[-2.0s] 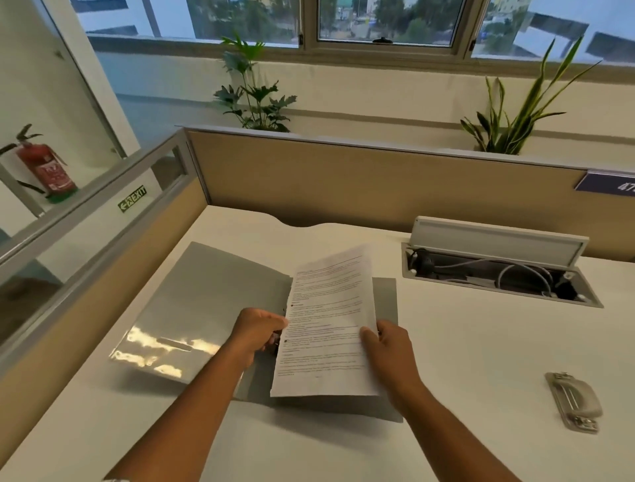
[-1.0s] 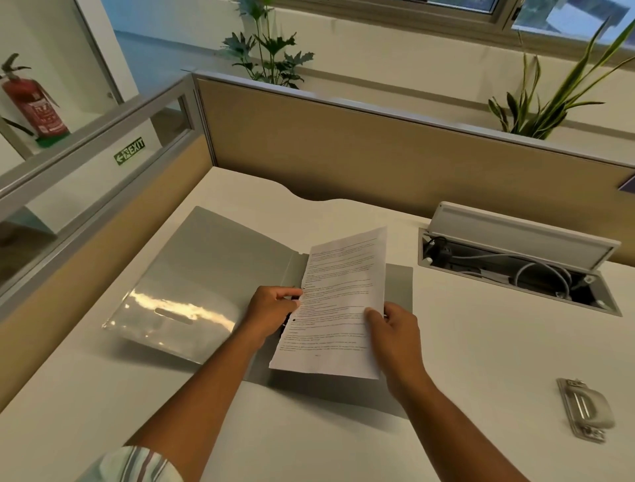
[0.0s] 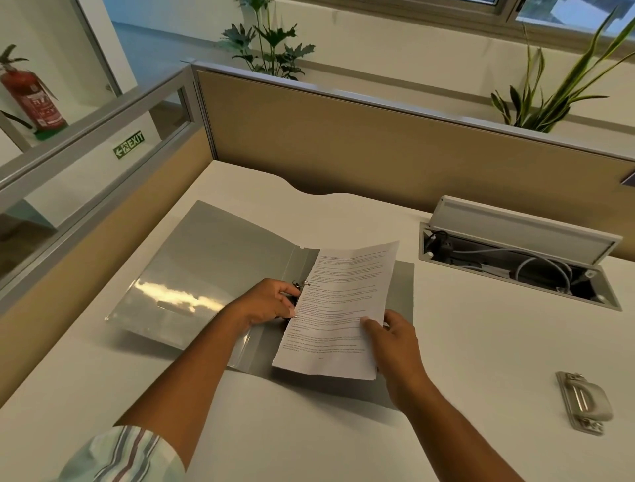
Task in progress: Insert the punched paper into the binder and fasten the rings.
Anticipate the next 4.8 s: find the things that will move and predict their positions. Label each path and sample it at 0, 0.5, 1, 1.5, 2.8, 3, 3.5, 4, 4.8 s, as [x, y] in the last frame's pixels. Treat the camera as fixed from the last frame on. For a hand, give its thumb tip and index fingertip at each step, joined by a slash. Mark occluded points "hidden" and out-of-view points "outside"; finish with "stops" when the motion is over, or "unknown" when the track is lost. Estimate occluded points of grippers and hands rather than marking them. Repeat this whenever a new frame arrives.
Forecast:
left hand: [294, 314]/[300, 295] [299, 308]/[296, 299] [300, 308]/[299, 306] [276, 313]/[285, 314] [306, 314]/[292, 329] [291, 303]/[286, 324] [296, 306]/[285, 308] [297, 304]/[289, 308] [308, 317]/[306, 310]
right hand: [364, 315]/[365, 309] [375, 334]/[372, 324] [378, 337]/[400, 327] [310, 325]/[313, 310] [298, 343]/[312, 323] stops

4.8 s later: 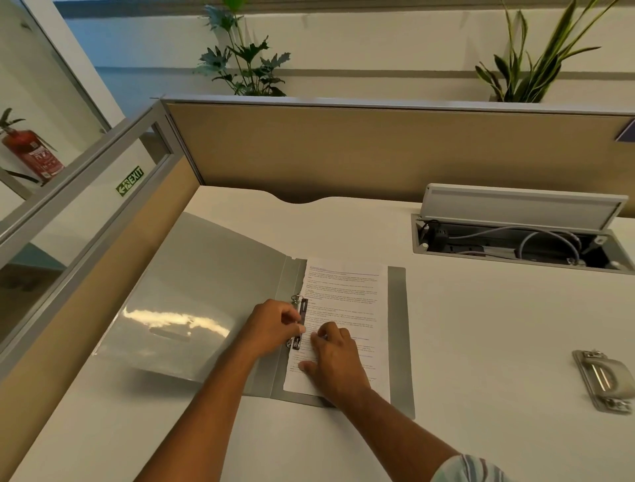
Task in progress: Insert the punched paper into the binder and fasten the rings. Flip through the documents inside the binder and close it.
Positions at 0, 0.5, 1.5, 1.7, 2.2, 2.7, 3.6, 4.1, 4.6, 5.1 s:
stack of punched printed papers: [342, 323] [342, 323] [342, 323] [342, 323] [342, 323] [342, 323] [435, 351] [439, 354] stops
left hand: [303, 330]/[301, 323] [302, 345]/[301, 326] [296, 329]/[299, 327] [304, 328]/[306, 323] [365, 352]/[367, 345] [390, 363]/[393, 360] [403, 374]/[399, 327] [404, 375]/[400, 329] [403, 378]/[400, 332] [410, 371]/[404, 337]
right hand: [297, 358]/[309, 336] [297, 356]/[311, 333] [300, 357]/[312, 333] [308, 357]/[319, 331] [378, 373]/[387, 340] [404, 412]/[413, 382] [444, 422]/[482, 422] [460, 404]/[525, 400] [444, 397]/[500, 380] [477, 384]/[481, 386]

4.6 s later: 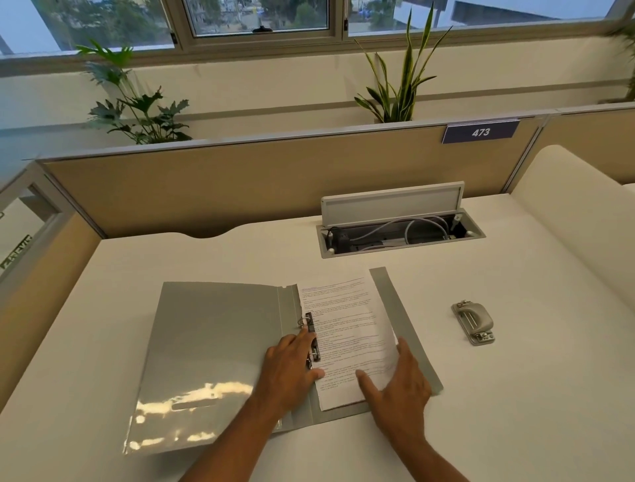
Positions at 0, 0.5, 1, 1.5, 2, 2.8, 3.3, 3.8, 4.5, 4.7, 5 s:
stack of punched printed papers: [352, 339] [349, 337] [330, 335] [317, 343] [314, 345] [315, 345] [315, 342] [315, 336] [317, 346] stops
left hand: [325, 369]/[316, 329] [327, 360]/[320, 332] [280, 314]/[286, 317] [259, 343]/[263, 342] [254, 350]/[258, 349] [256, 355]/[260, 352] [259, 345]/[233, 310] [309, 309]/[303, 333] [250, 347]/[248, 361] [243, 352]/[239, 367] [242, 352]/[240, 366]
right hand: [357, 372]/[397, 343] [374, 351]/[377, 351] [270, 394]/[284, 356] [361, 379]/[409, 356] [363, 389]/[401, 368] [366, 394]/[382, 389] [377, 340]/[388, 328] [332, 354]/[353, 344] [395, 362]/[406, 353] [403, 358]/[406, 361] [402, 356]/[403, 358]

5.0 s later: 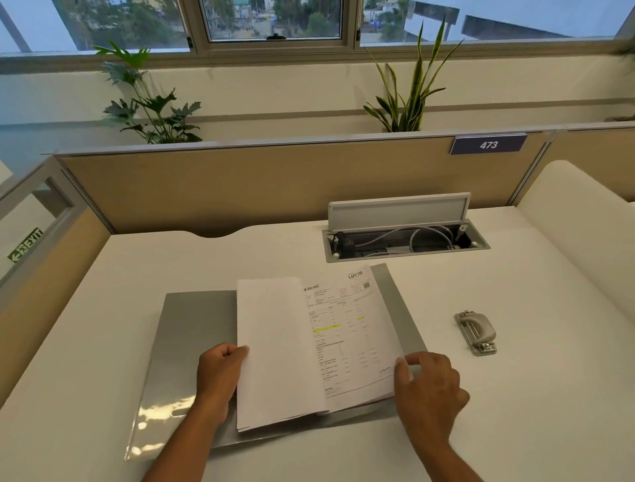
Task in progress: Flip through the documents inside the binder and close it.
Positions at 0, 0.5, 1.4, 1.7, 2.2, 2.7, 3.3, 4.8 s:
stack of punched printed papers: [317, 350] [322, 344] [317, 350] [314, 350] [297, 345] [272, 355] [273, 348] [303, 341]
left hand: [245, 351]/[243, 365] [249, 333]/[260, 339] [255, 355]/[254, 369] [256, 355]/[254, 366] [256, 356]/[248, 345] [231, 338]/[257, 347] [245, 357]/[256, 348] [261, 355]/[268, 347]
right hand: [404, 362]/[405, 364] [281, 360]/[282, 359] [354, 392]/[397, 392] [349, 385]/[399, 364] [321, 365]/[339, 343] [254, 439]/[272, 378] [238, 416]/[272, 361] [333, 333]/[353, 297]

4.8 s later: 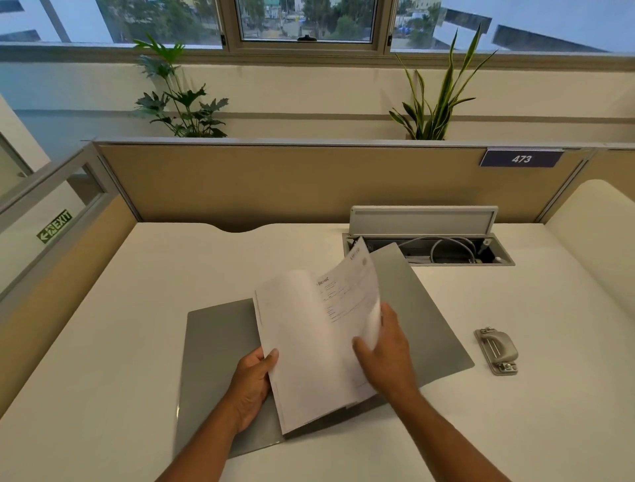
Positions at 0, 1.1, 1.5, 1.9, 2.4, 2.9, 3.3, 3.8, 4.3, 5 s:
stack of punched printed papers: [320, 343] [337, 338] [339, 340] [338, 341] [338, 341] [338, 340] [339, 343] [340, 342] [340, 338] [337, 338]
left hand: [277, 353]/[284, 346] [278, 349]/[283, 343] [270, 349]/[279, 342] [274, 347]/[258, 327] [272, 349]/[280, 351] [281, 347]/[282, 360] [275, 346]/[282, 356] [276, 346]/[281, 359] [269, 340]/[281, 348] [274, 357]/[283, 358]
right hand: [352, 338]/[375, 304] [281, 407]/[297, 332] [291, 382]/[299, 339] [282, 397]/[301, 338] [276, 410]/[298, 340] [312, 356]/[330, 310] [386, 340]/[388, 314] [349, 363]/[368, 333] [305, 434]/[300, 411] [390, 335]/[399, 338]

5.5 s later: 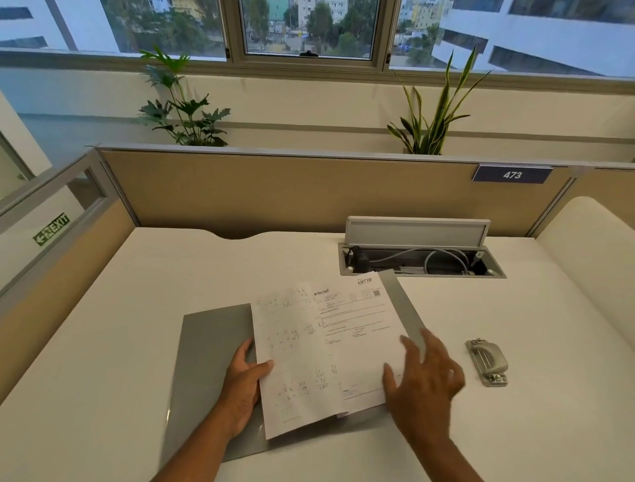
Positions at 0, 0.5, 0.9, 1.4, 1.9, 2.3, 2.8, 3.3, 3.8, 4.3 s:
stack of punched printed papers: [330, 351] [333, 348] [361, 338] [367, 346] [368, 355] [368, 355] [368, 355] [368, 355] [368, 355] hidden
grey ring binder: [309, 363] [309, 363] [309, 363] [309, 363] [309, 363] [309, 363] [309, 363] [313, 362] [355, 342] [369, 353]
left hand: [273, 365]/[259, 340] [268, 353]/[274, 346] [297, 375]/[294, 356] [325, 411]/[312, 369] [319, 416]/[312, 365] [321, 408]/[314, 358] [229, 336]/[188, 302] [237, 283]/[243, 285] [341, 351]/[326, 315] [342, 377]/[325, 338]
right hand: [386, 375]/[402, 345] [297, 435]/[292, 392] [351, 353]/[356, 346] [413, 365]/[428, 345] [412, 401]/[415, 382] [361, 411]/[369, 397] [360, 427]/[369, 409] [358, 395]/[366, 373] [411, 346]/[384, 355] [417, 379]/[427, 357]

